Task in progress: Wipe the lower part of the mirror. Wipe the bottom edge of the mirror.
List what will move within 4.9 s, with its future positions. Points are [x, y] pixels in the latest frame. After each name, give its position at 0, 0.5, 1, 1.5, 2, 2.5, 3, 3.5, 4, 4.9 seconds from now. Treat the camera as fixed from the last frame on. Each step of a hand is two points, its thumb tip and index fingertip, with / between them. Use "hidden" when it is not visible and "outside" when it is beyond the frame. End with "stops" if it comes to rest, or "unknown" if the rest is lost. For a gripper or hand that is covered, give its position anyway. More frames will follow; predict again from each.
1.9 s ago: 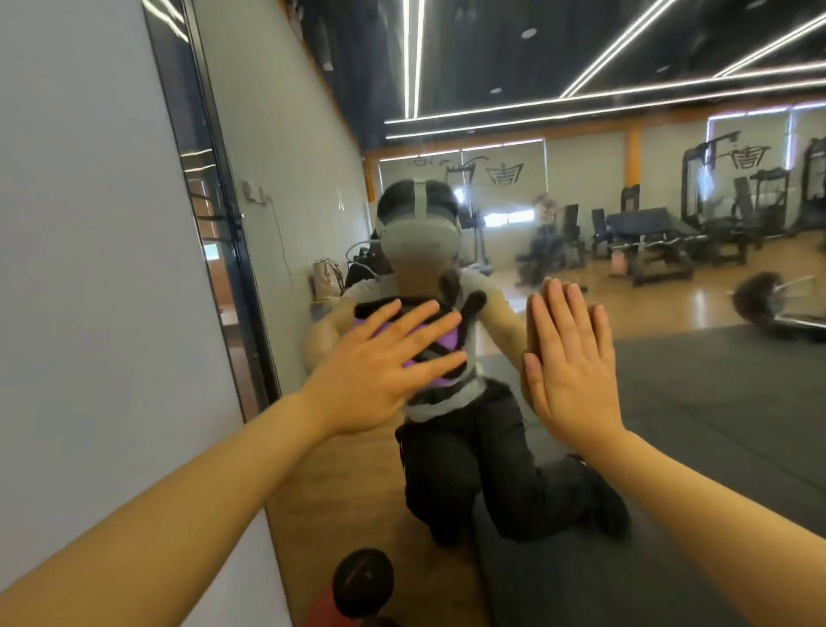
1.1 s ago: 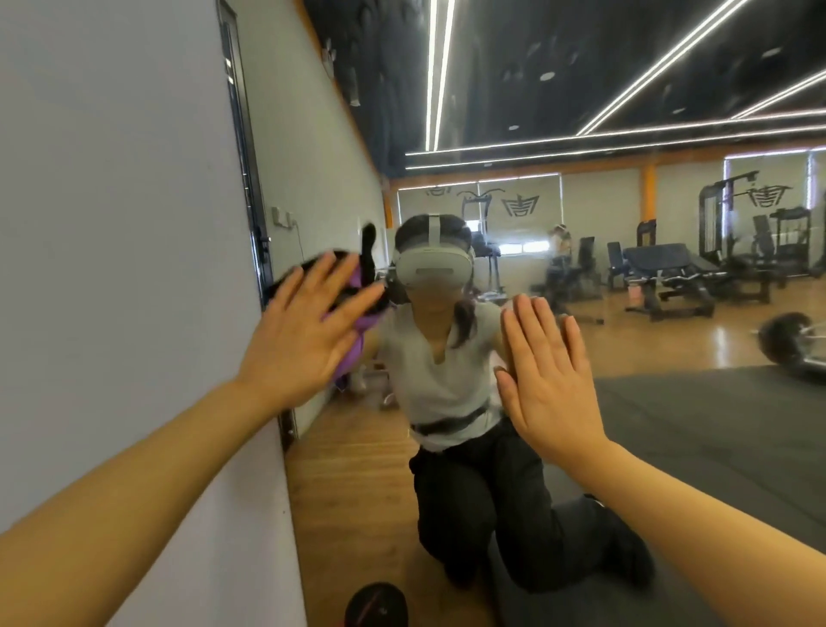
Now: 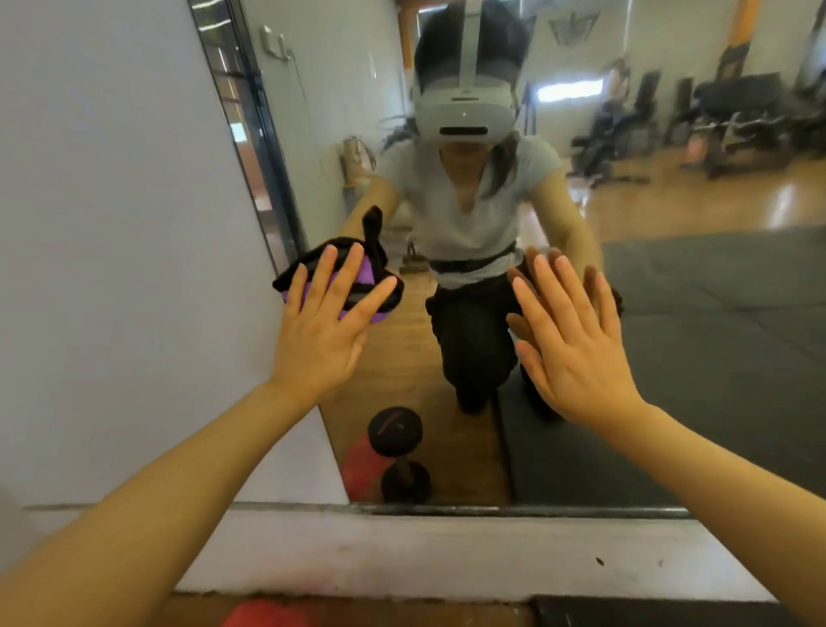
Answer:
purple and black cloth: [342, 281] [403, 314] [386, 330] [390, 376] [418, 391] [402, 423] [387, 448] [391, 453] [397, 469] [437, 394]
left hand: [366, 310]/[385, 265] [428, 340]/[421, 288] [415, 335]/[378, 288] [400, 370]/[358, 345] [437, 387]/[395, 358] [405, 412]/[362, 396] [382, 437]/[339, 434] [389, 444]/[348, 438] [398, 457]/[357, 450] [468, 423]/[491, 389]
right hand: [517, 327]/[523, 269] [529, 348]/[543, 303] [540, 354]/[554, 312] [549, 370]/[558, 326] [544, 366]/[554, 327] [520, 399]/[521, 367] [520, 401]/[520, 367] [522, 402]/[521, 366] [524, 403]/[524, 367] [546, 394]/[554, 359]

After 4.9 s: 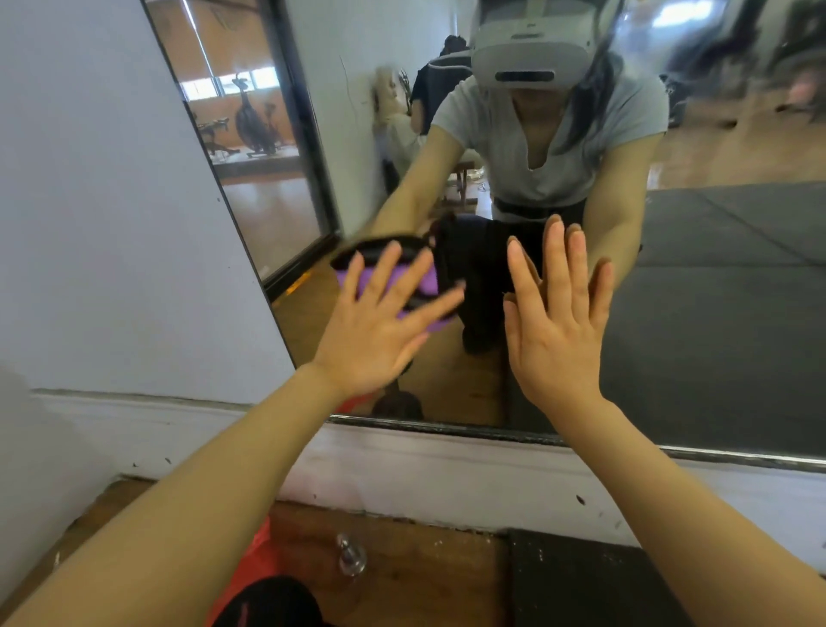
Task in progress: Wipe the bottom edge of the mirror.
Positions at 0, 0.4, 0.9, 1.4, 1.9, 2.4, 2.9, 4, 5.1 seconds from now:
purple and black cloth: [390, 282] [402, 301] [424, 379] [428, 393] [385, 377] [394, 366] [490, 275] [466, 312] [514, 238]
left hand: [427, 321]/[451, 278] [435, 335]/[452, 291] [463, 398]/[451, 352] [454, 401]/[419, 351] [391, 337]/[344, 300] [379, 316]/[334, 271] [388, 314]/[363, 268] [387, 339]/[368, 280] [392, 335]/[367, 278]
right hand: [518, 288]/[526, 237] [516, 288]/[524, 236] [516, 289]/[525, 236] [522, 332]/[516, 284] [440, 358]/[443, 335] [389, 355]/[389, 330] [466, 279]/[483, 267] [458, 332]/[438, 291] [494, 253]/[501, 194]

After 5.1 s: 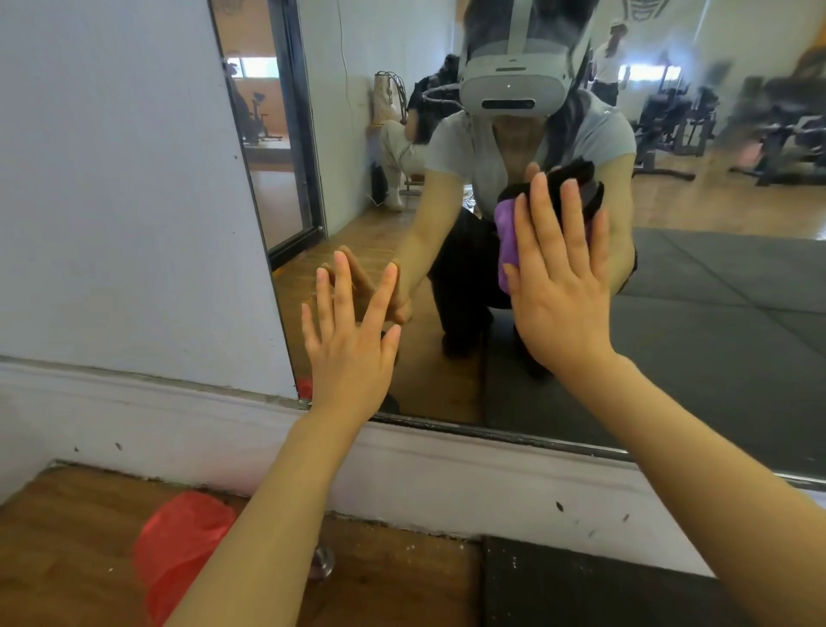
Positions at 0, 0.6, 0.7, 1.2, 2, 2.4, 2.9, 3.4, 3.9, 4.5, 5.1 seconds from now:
purple and black cloth: [542, 233] [541, 281] [535, 303] [539, 326] [541, 347] [611, 255] [556, 362] [568, 377] [659, 260] [609, 383] [598, 367]
left hand: [398, 323]/[382, 260] [407, 317]/[383, 260] [411, 316]/[382, 260] [417, 331]/[380, 281] [424, 350]/[386, 303] [422, 355]/[388, 302] [422, 357]/[390, 300] [422, 360]/[391, 301] [476, 344]/[468, 282] [500, 350]/[476, 281] [500, 351]/[479, 279]
right hand: [518, 247]/[537, 186] [521, 297]/[531, 242] [512, 318]/[518, 268] [513, 347]/[516, 301] [525, 366]/[525, 325] [579, 276]/[606, 220] [558, 382]/[533, 341] [562, 408]/[542, 365] [632, 290]/[641, 230] [615, 408]/[587, 370] [597, 387]/[575, 355]

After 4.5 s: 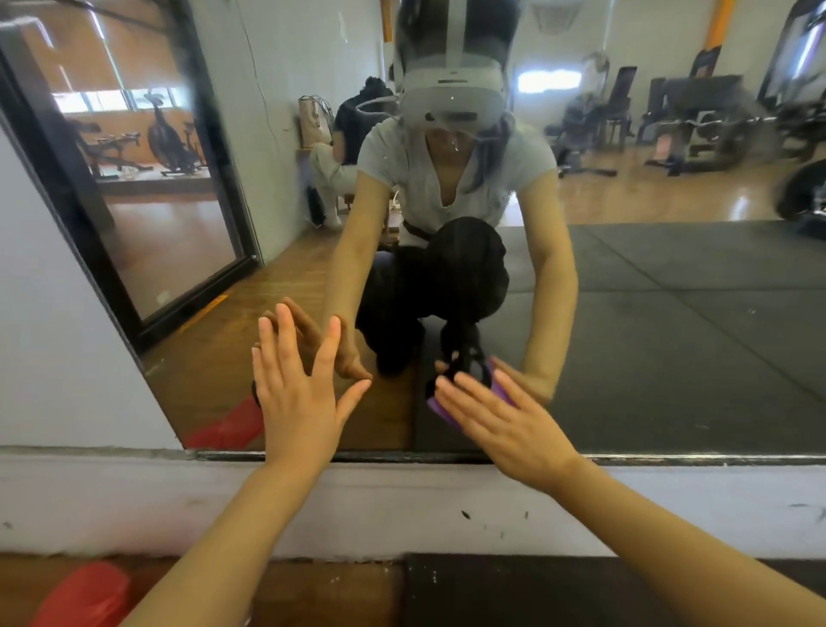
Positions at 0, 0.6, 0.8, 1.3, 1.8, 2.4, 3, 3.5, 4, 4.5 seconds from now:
purple and black cloth: [467, 394] [459, 380] [454, 426] [508, 316] [505, 413] [546, 333] [559, 342] [559, 389] [606, 312] [598, 398]
left hand: [364, 376]/[328, 313] [365, 378]/[329, 312] [363, 379]/[327, 314] [364, 380]/[327, 313] [364, 378]/[327, 313] [363, 379]/[327, 315] [427, 371]/[441, 309] [459, 334]/[484, 283] stops
right hand: [480, 417]/[439, 387] [465, 398]/[430, 373] [470, 449]/[429, 428] [510, 339]/[488, 301] [530, 428]/[485, 409] [524, 363]/[527, 317] [543, 371]/[541, 320] [537, 414]/[544, 370] [581, 326]/[599, 275] [579, 418]/[584, 373]

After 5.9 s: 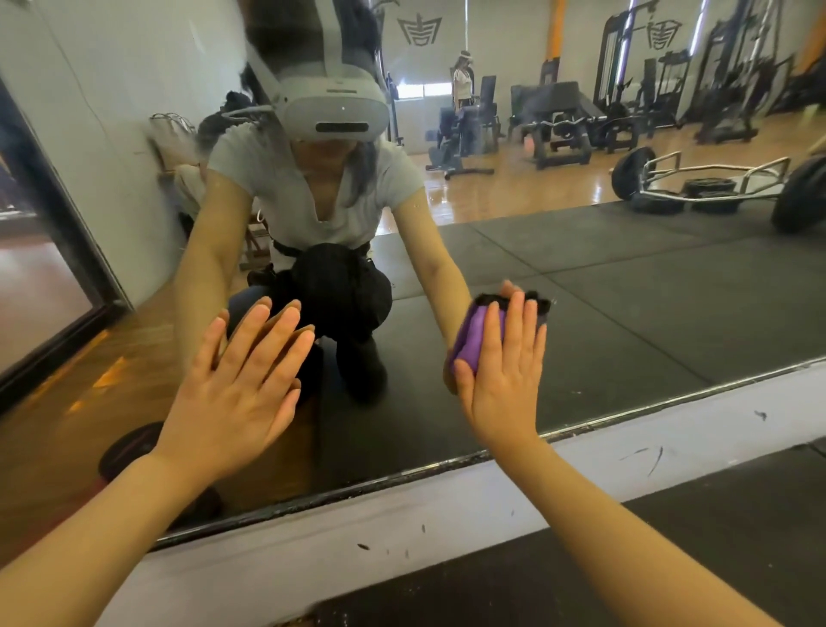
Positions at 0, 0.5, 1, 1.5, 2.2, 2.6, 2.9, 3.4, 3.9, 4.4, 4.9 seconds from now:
purple and black cloth: [494, 334] [534, 327] [528, 346] [534, 347] [610, 323] [576, 327] [510, 344] [496, 321] [552, 323] [542, 379] [445, 411]
left hand: [298, 376]/[306, 316] [302, 376]/[306, 316] [365, 352]/[385, 282] [452, 284]/[485, 236] [453, 281]/[496, 230] [449, 285]/[494, 235] [449, 288]/[494, 237] [413, 235]/[454, 170] [413, 235]/[454, 173] [413, 236]/[455, 175] [446, 313]/[493, 276]
right hand: [461, 342]/[495, 297] [513, 324]/[561, 296] [508, 351]/[552, 311] [509, 345]/[548, 304] [593, 322]/[621, 290] [548, 332]/[575, 296] [474, 363]/[498, 314] [460, 338]/[485, 282] [518, 331]/[555, 289] [511, 386]/[534, 349] [415, 433]/[424, 391]

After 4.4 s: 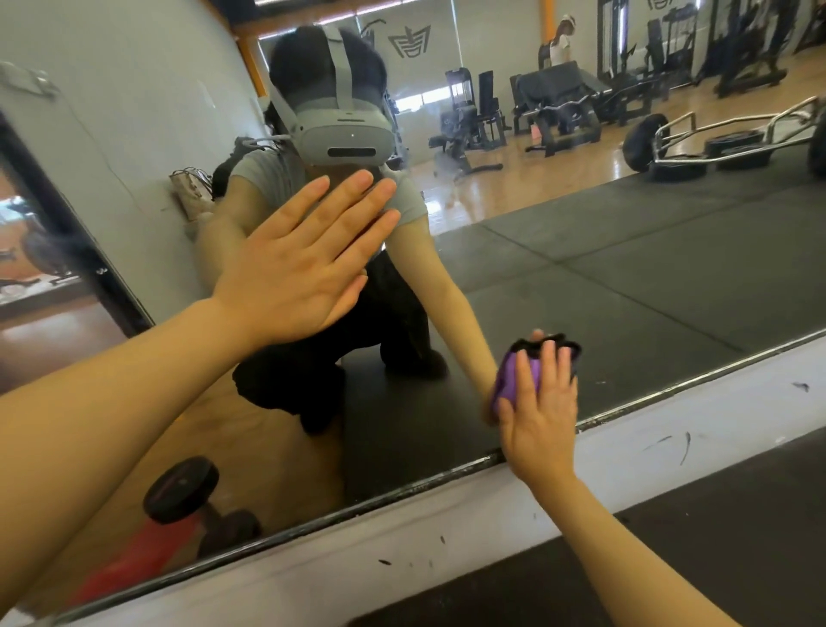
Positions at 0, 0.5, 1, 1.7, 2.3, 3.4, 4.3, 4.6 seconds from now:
purple and black cloth: [532, 376] [437, 419] [519, 406] [618, 323] [605, 352] [613, 331] [643, 346] [659, 232]
left hand: [363, 257]/[390, 194] [412, 325]/[452, 283] [412, 327]/[451, 283] [411, 330]/[451, 282] [412, 329]/[450, 282] [412, 334]/[451, 284] [530, 340]/[567, 289] [534, 345]/[571, 294]
right hand: [501, 387]/[521, 346] [412, 444]/[410, 403] [493, 415]/[510, 378] [602, 325]/[639, 296] [594, 348]/[632, 330] [605, 319]/[649, 305] [635, 339]/[676, 319] [644, 232]/[681, 199]

